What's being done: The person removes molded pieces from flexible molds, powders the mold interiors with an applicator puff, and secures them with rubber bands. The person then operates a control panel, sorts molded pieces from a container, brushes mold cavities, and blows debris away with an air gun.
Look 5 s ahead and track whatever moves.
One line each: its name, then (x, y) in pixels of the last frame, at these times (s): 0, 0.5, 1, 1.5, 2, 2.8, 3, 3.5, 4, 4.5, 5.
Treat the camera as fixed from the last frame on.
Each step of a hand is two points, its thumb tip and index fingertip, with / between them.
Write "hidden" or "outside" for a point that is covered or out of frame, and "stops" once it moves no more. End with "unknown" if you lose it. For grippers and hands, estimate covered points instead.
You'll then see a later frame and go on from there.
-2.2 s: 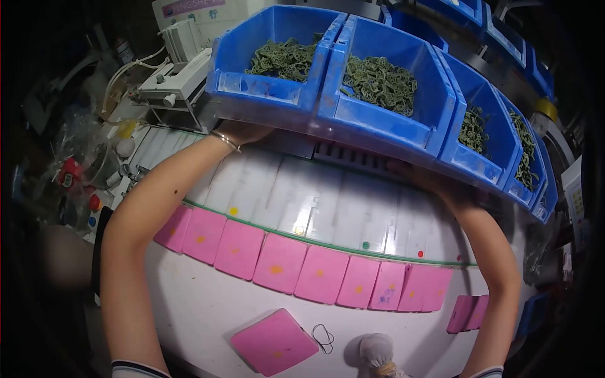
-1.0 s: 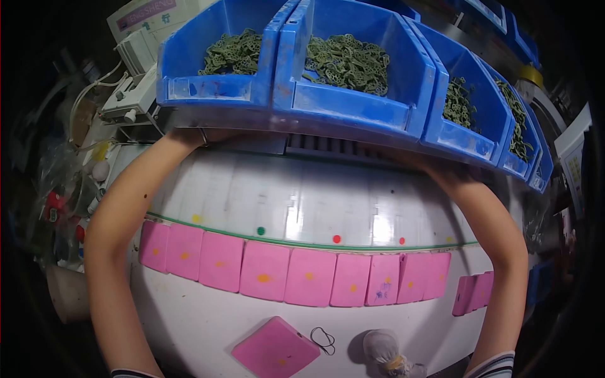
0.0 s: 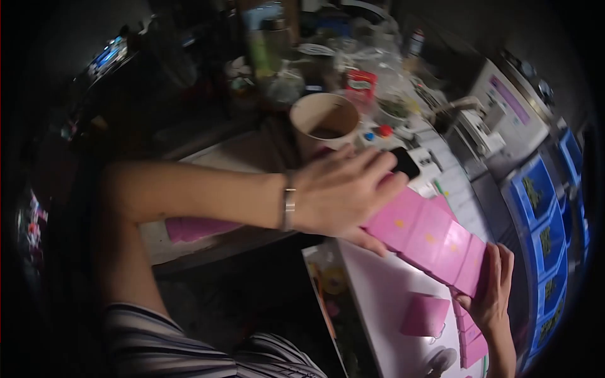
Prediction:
long row of pink molds: (425, 232) (195, 183) (205, 184) (212, 184) stops
large pink flexible mold: (425, 315) (425, 315) (425, 315) (425, 315) (425, 315) (431, 332) (429, 350) (431, 365) (417, 359) (414, 362) (411, 358)
green molded disc: hidden hidden hidden hidden hidden hidden hidden (444, 366) (433, 354) (427, 358) (428, 351)
left hand: (372, 249)/(395, 179) (163, 210)/(154, 175) (187, 202)/(179, 179) (187, 244)/(177, 211) (108, 144)/(109, 126) (432, 350)/(449, 311) (446, 360)/(446, 342) (444, 360)/(444, 356) (445, 331)/(437, 349) (445, 336)/(432, 355) (440, 322)/(435, 343)
right hand: (447, 301)/(492, 242) (219, 202)/(222, 157) (230, 190)/(230, 161) (225, 220)/(224, 193) (363, 280)/(383, 255) (412, 359)/(463, 347) (411, 363)/(465, 357) (438, 377)/(452, 373) (435, 364)/(448, 353) (430, 366)/(438, 360) (425, 365)/(443, 355)

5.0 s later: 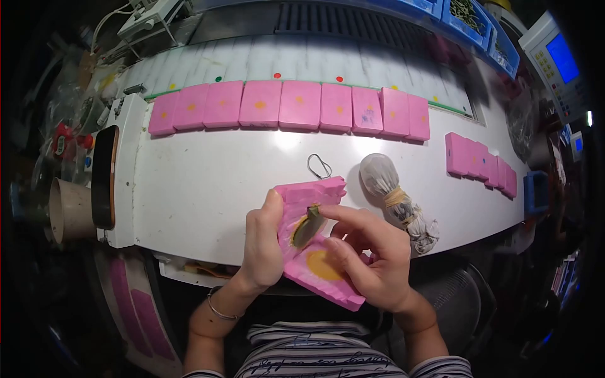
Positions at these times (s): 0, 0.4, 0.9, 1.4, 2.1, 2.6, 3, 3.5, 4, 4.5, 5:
large pink flexible mold: (315, 244) (319, 244) (320, 242) (293, 213) (279, 210) stops
green molded disc: (307, 228) (311, 230) (316, 231) (371, 205) (337, 232) (340, 226) (331, 236) (319, 239) (313, 235) (299, 223) (39, 214)
left hand: (263, 191)/(314, 200) (272, 193)/(321, 206) (276, 198)/(318, 210) (314, 241)/(281, 181) (300, 232)/(313, 218) (298, 216)/(321, 211) (304, 236)/(313, 198) (281, 236)/(311, 215) (274, 227)/(307, 213) (268, 218)/(289, 212) (30, 219)/(33, 214)
right hand: (332, 242)/(334, 207) (335, 234)/(340, 214) (328, 243)/(331, 218) (388, 177)/(382, 180) (368, 236)/(373, 216) (354, 236)/(365, 214) (345, 251)/(348, 242) (330, 268)/(315, 258) (322, 264)/(323, 273) (308, 260)/(311, 256) (293, 234)/(290, 216)

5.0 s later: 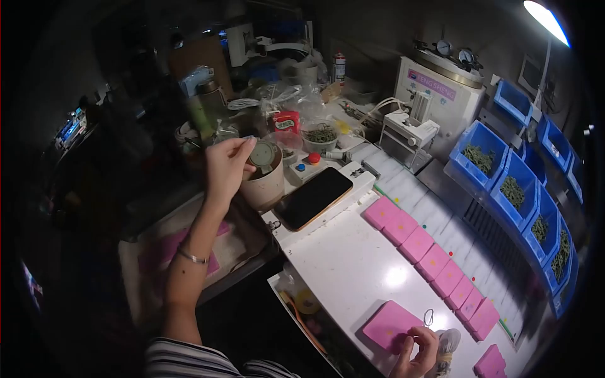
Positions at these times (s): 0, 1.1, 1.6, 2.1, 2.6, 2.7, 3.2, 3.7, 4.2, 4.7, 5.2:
large pink flexible mold: (393, 327) (405, 324) (405, 322) (404, 322) (407, 319) (410, 319) (430, 315) stops
gray cloth powder puff: (445, 353) hidden (442, 344) (413, 346) (416, 341) (430, 336) (463, 303) (473, 290) (468, 306) (459, 314) (456, 313)
left hand: (253, 145)/(254, 144) (393, 349)/(412, 307) (388, 352)/(418, 303) (381, 353)/(415, 299) (389, 348)/(421, 294) (394, 344)/(427, 289) (418, 336)/(448, 270) (418, 334)/(448, 264) (417, 334)/(449, 267) stops
right hand: (411, 336)/(420, 328) (438, 298)/(440, 301) (432, 370)/(450, 338) (399, 367)/(404, 341) (415, 361)/(420, 332) (428, 357)/(436, 327) (457, 318)/(460, 291) (462, 314)/(464, 285) (462, 326)/(468, 296) (451, 331)/(454, 307) (445, 328)/(446, 305)

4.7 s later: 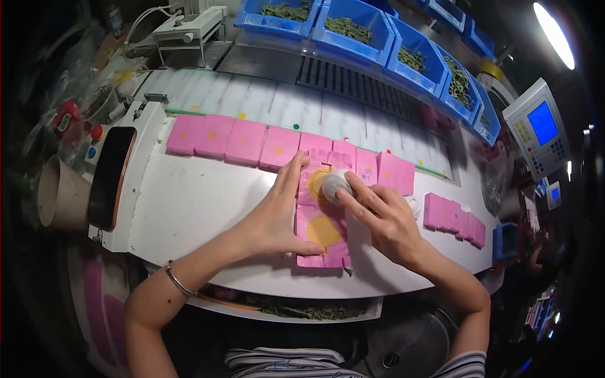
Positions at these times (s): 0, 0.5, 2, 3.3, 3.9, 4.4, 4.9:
gray cloth powder puff: (357, 195) (351, 197) (359, 166) (354, 188) (352, 180) (362, 194) (361, 187)
right hand: (363, 216)/(343, 192) (351, 219)/(329, 195) (359, 198)/(344, 166) (358, 219)/(338, 193) (351, 205)/(331, 176) (368, 214)/(354, 185) (369, 213)/(354, 183)

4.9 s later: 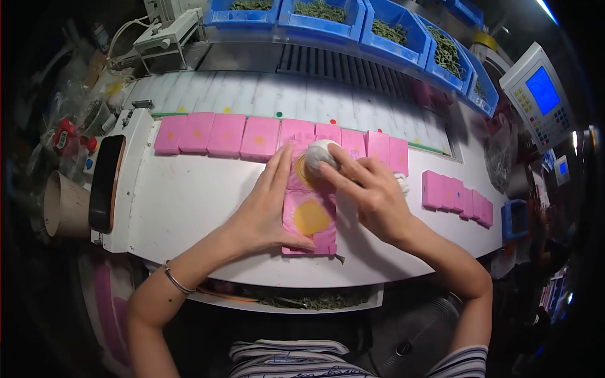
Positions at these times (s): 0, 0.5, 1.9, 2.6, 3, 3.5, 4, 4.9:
large pink flexible mold: (309, 197) (317, 189) (276, 222) (276, 222) (303, 231) (264, 212) (286, 195) hidden
black rubber band: hidden hidden (304, 179) (331, 205) (293, 237) (264, 195) (281, 194) hidden
gray cloth powder puff: (345, 168) (400, 208) stops
left hand: (313, 244)/(290, 145) (292, 188)/(288, 155) (296, 175)/(290, 168) (260, 242)/(245, 206) (275, 251)/(288, 203) (246, 217)/(256, 198) (256, 205)/(285, 195) unknown
right hand: (353, 195)/(331, 165) (337, 222)/(358, 161) (311, 177)/(314, 168) (321, 229)/(321, 190) (297, 238)/(289, 216) (501, 134)/(499, 134) (548, 132)/(553, 133) unknown

